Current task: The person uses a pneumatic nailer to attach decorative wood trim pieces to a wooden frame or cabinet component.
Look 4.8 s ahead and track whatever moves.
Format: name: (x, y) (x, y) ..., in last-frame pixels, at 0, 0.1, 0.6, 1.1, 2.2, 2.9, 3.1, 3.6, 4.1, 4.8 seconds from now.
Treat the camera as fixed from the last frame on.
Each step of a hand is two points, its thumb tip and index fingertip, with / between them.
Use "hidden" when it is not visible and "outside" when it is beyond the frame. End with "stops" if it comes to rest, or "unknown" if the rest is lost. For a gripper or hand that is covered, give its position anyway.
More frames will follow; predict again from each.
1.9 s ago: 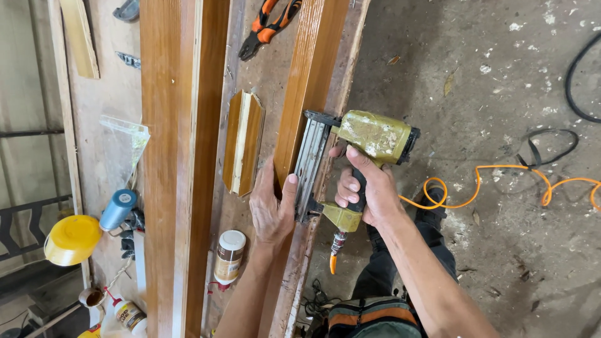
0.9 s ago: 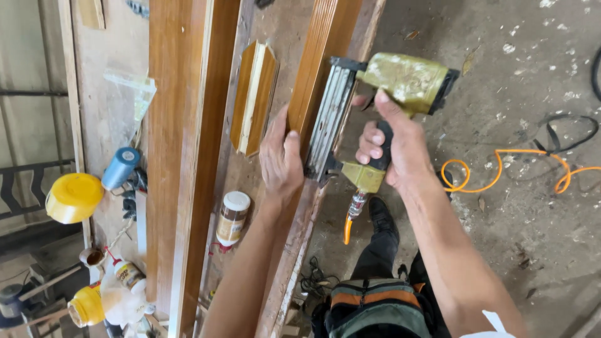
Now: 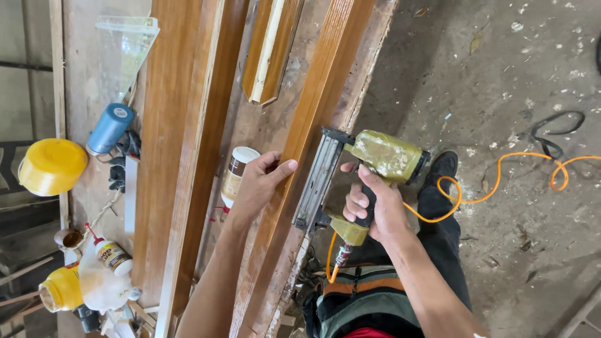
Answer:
olive-green pneumatic nail gun: (372, 163) (371, 162) (365, 162) (363, 162) (363, 163) (361, 163) (366, 163) (394, 227) (364, 245) (340, 247)
left hand: (294, 164)/(292, 166) (294, 163)/(291, 167) (302, 143)/(302, 142) (303, 144)/(300, 142) (303, 143)/(299, 143) (303, 143)/(299, 145) (304, 143)/(298, 151) (297, 152)/(299, 151) (277, 212)/(276, 211) (269, 226)/(276, 215)
right hand: (366, 168)/(346, 170) (364, 168)/(345, 170) (357, 168)/(339, 172) (356, 168)/(338, 172) (355, 167)/(335, 171) (353, 166)/(336, 175) (356, 171)/(337, 172) (385, 232)/(369, 223) (358, 254)/(344, 247) (332, 254)/(319, 246)

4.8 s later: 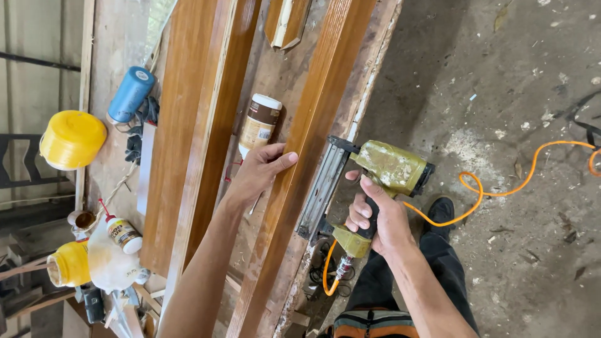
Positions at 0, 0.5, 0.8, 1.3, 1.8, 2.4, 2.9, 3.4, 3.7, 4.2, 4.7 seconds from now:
olive-green pneumatic nail gun: (376, 173) (367, 173) (363, 178) (353, 182) (352, 184) (352, 184) (361, 210) (336, 227) (332, 234) (329, 240) (330, 239)
left hand: (295, 155)/(302, 150) (295, 163)/(297, 162) (296, 162)/(297, 157) (296, 161)/(294, 156) (296, 162)/(293, 156) (298, 162)/(296, 156) (297, 163)/(296, 161) stops
right hand: (368, 179)/(350, 177) (360, 178)/(343, 177) (355, 185)/(338, 184) (346, 189)/(329, 189) (343, 191)/(327, 192) (342, 191)/(329, 196) (353, 215)/(336, 215) (327, 236)/(314, 235) (323, 243)/(310, 242) (319, 249)/(307, 248) (320, 248)/(308, 248)

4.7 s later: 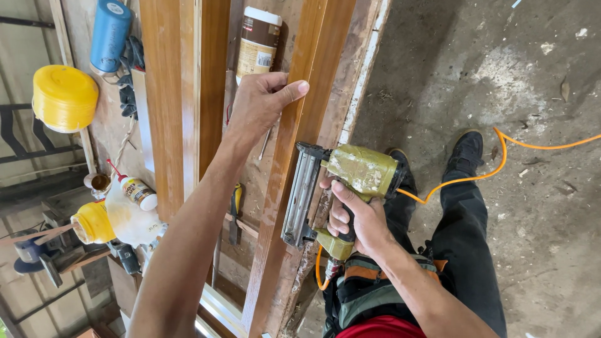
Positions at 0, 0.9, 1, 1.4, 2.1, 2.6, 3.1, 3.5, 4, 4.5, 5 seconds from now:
olive-green pneumatic nail gun: (347, 176) (364, 227) (370, 240) (360, 270) (336, 263) (328, 253) (319, 251) (318, 252) (336, 264) (276, 281) (248, 268)
left hand: (306, 86)/(303, 86) (282, 109)/(284, 116) (270, 160)/(279, 152) (268, 241)/(271, 235) (270, 244)/(263, 244) (270, 242)/(270, 236) (268, 241)/(269, 234) (268, 243)/(270, 236) (260, 240)/(265, 235) (265, 253)/(263, 237) (264, 253)/(262, 246)
right hand: (337, 185)/(323, 187) (358, 233)/(344, 225) (361, 245)/(348, 238) (353, 278)/(342, 269) (328, 272)/(318, 262) (321, 261)/(309, 254) (312, 260)/(301, 254) (309, 262)/(298, 256) (324, 270)/(316, 261) (270, 294)/(275, 279) (253, 285)/(272, 294)

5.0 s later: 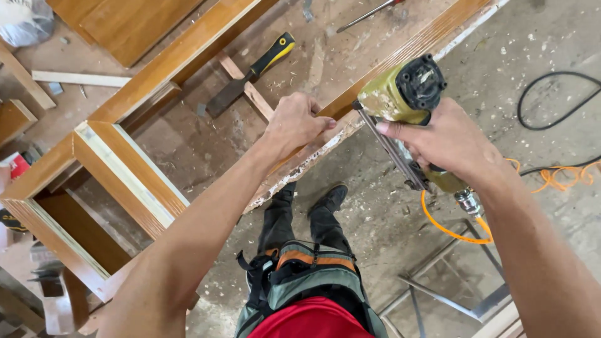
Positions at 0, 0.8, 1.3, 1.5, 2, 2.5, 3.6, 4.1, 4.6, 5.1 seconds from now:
olive-green pneumatic nail gun: (406, 105) (392, 104) (383, 110) (382, 108) (394, 124) (427, 144) (413, 138) (409, 138) (394, 171) (351, 183)
left hand: (334, 125)/(318, 121) (336, 123)/(319, 124) (337, 124)/(319, 129) (336, 124)/(318, 128) (331, 125)/(312, 122) (326, 129)/(303, 123) (320, 125)/(313, 123) (319, 124)/(314, 120) (323, 126)/(309, 124) (330, 124)/(310, 126)
right hand: (383, 131)/(410, 147) (373, 129)/(401, 143) (368, 131)/(382, 130) (368, 130)/(384, 131) (374, 141)/(389, 139) (426, 145)/(408, 140) (411, 137)/(391, 133) (407, 137)/(386, 136) (392, 171)/(372, 166) (348, 185)/(328, 182)

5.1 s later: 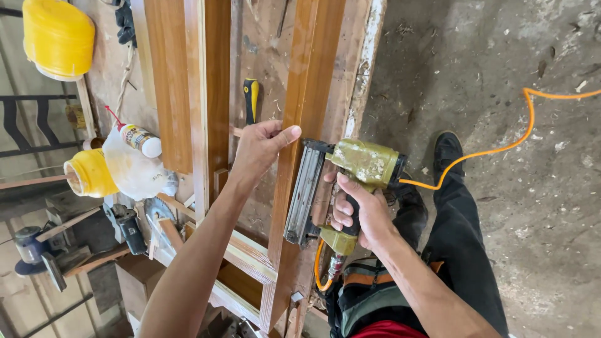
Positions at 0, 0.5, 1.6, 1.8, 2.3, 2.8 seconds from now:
olive-green pneumatic nail gun: (351, 169) (347, 180) (374, 224) (385, 224) (385, 234) (373, 243)
left hand: (297, 130)/(292, 140) (298, 131)/(294, 137) (296, 133)/(294, 136) (287, 177)/(278, 174) (281, 234)/(282, 226) (282, 232)/(282, 223)
right hand: (342, 176)/(329, 181) (338, 188)/(325, 193) (365, 231)/(354, 229) (377, 234)/(365, 231) (375, 248)/(366, 242) (360, 259)/(353, 252)

